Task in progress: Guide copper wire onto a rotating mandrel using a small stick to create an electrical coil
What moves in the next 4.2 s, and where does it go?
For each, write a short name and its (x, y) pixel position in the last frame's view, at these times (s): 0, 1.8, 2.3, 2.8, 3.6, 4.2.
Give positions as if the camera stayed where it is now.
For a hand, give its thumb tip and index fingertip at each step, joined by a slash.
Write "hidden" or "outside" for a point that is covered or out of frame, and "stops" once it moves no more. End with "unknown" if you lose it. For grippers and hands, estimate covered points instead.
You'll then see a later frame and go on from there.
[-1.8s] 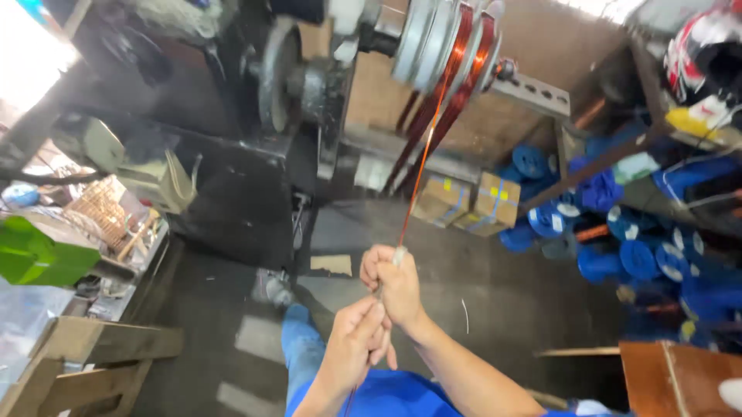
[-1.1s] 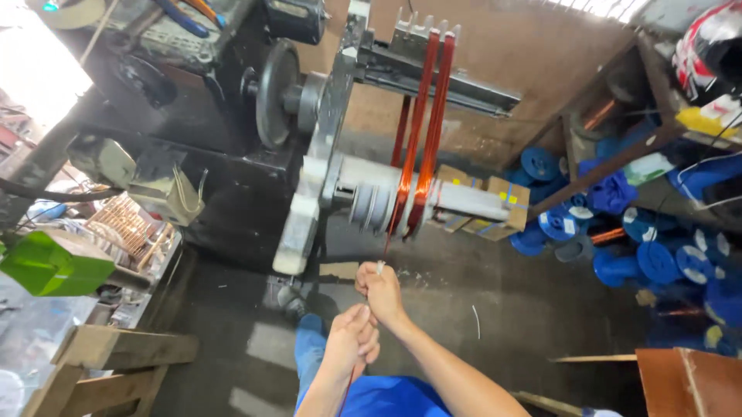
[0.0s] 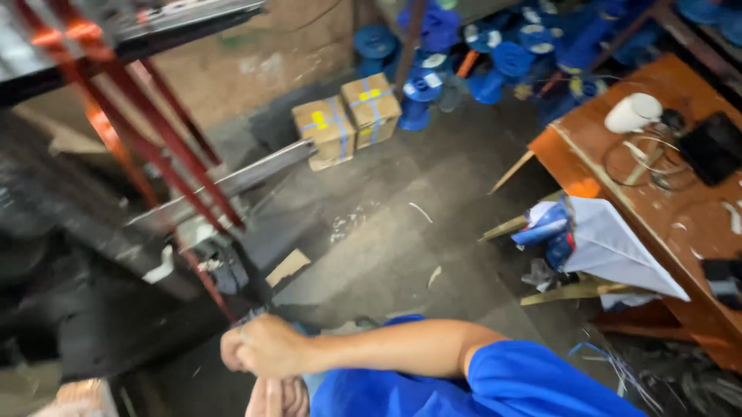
small white guide stick: (250, 322) hidden hidden (298, 391) (261, 261) (257, 300)
copper wire: (211, 290) hidden hidden (244, 272) (313, 331) (224, 254)
right hand: (244, 351)/(234, 363) (266, 363)/(260, 335) (264, 367)/(270, 344) (288, 391)/(287, 385) (229, 234)/(227, 238) (233, 279)/(233, 287)

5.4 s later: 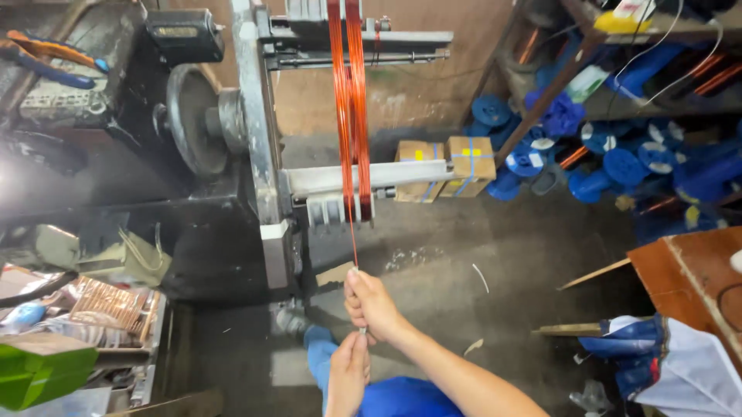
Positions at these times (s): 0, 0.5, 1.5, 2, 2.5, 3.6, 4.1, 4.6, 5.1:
small white guide stick: (358, 299) (359, 290) (353, 252) (351, 251) (354, 269) (357, 275) (361, 295) (365, 303) (360, 294)
copper wire: (354, 243) (357, 229) (353, 197) (353, 208) (359, 218) (355, 228) (359, 249) (361, 252) (359, 231)
left hand: (365, 338)/(369, 350) (362, 324)/(369, 335) (358, 291)/(364, 304) (358, 284)/(366, 301) (359, 305)/(370, 315) (363, 306)/(368, 327) (369, 323)/(372, 336) (373, 328)/(382, 327) (364, 326)/(374, 321)
right hand: (350, 269)/(354, 293) (355, 268)/(355, 289) (346, 226)/(348, 252) (346, 224)/(347, 248) (351, 247)/(352, 270) (353, 251)/(352, 272) (356, 273)/(354, 291) (359, 286)/(358, 299) (355, 275)/(355, 293)

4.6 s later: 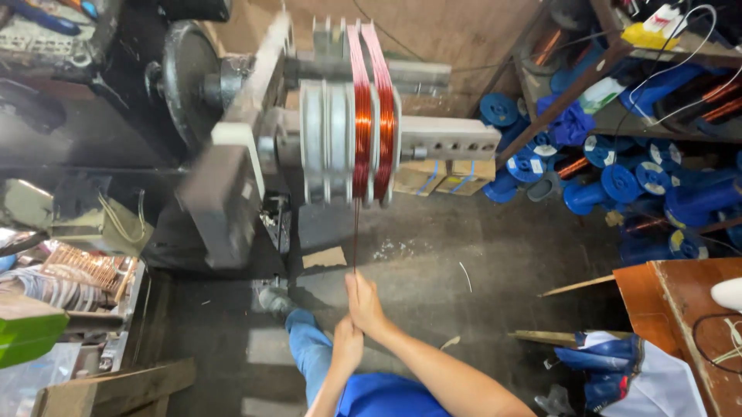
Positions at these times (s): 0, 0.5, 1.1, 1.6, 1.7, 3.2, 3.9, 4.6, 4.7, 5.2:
small white guide stick: (354, 294) (350, 285) (356, 275) (357, 267) (356, 267) (352, 287) (350, 299) (348, 275) (350, 263) (349, 253)
copper wire: (355, 241) (355, 220) (357, 223) (363, 214) (364, 211) (355, 223) (360, 247) (354, 192) (357, 184) (353, 178)
left hand: (357, 318)/(366, 318) (350, 317)/(359, 312) (356, 314)/(360, 331) (354, 301)/(361, 314) (353, 301)/(361, 315) (354, 312)/(364, 317) (349, 329)/(358, 324) (349, 322)/(347, 360) (352, 308)/(352, 344) (351, 295)/(348, 328)
right hand: (349, 277)/(347, 289) (347, 266)/(344, 284) (354, 249)/(352, 273) (355, 243)/(352, 266) (355, 243)/(352, 266) (350, 263)/(348, 280) (345, 278)/(344, 296) (350, 234)/(345, 269) (353, 221)/(348, 256) (349, 210)/(346, 243)

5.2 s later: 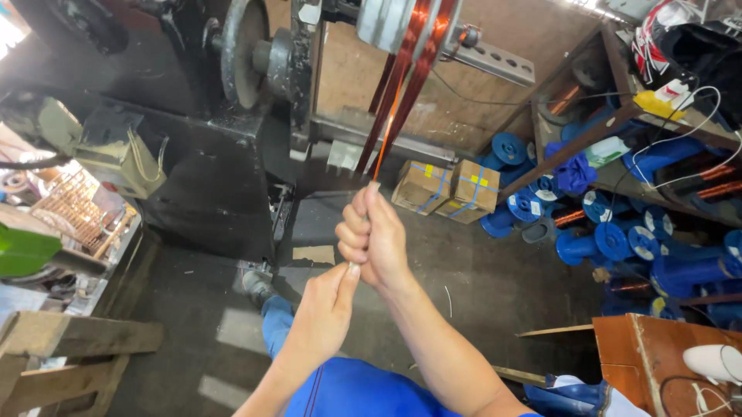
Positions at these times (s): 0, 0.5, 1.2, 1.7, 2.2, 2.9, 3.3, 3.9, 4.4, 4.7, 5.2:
small white guide stick: (364, 225) (361, 245) (359, 255) (364, 244) (358, 241) (362, 240) (371, 224) (355, 245) (351, 246) (365, 211) (379, 175)
copper wire: (381, 156) (371, 199) (371, 215) (379, 186) (366, 201) (372, 190) (384, 171) (367, 202) (361, 209) (379, 160) (393, 116)
left hand: (355, 267)/(346, 298) (351, 279)/(346, 310) (351, 284)/(348, 305) (353, 274)/(347, 303) (346, 274)/(343, 303) (351, 276)/(342, 306) (360, 261)/(355, 287) (347, 274)/(350, 293) (339, 277)/(347, 285) (350, 252)/(346, 278) (366, 210)/(366, 244)
right hand: (372, 184)/(362, 215) (368, 213)/(359, 241) (364, 231)/(357, 251) (371, 216)/(360, 239) (363, 215)/(354, 238) (367, 211)/(358, 236) (380, 195)/(369, 219) (360, 220)/(353, 240) (352, 223)/(348, 245) (371, 180)/(360, 208) (388, 137)/(374, 160)

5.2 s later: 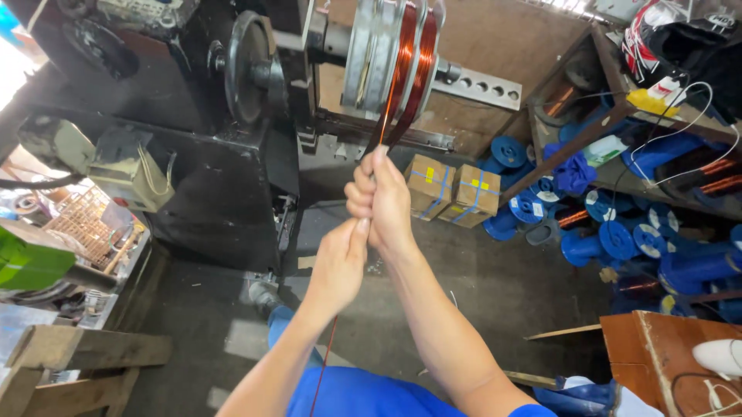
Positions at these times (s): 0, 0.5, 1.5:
small white guide stick: (373, 183) (374, 196) (373, 221)
copper wire: (385, 127) (384, 143) (384, 171)
left hand: (362, 217)/(365, 249) (365, 229)/(369, 258) (365, 255)/(366, 273)
right hand: (381, 147)/(368, 169) (379, 164)/(366, 184) (380, 193)/(369, 216)

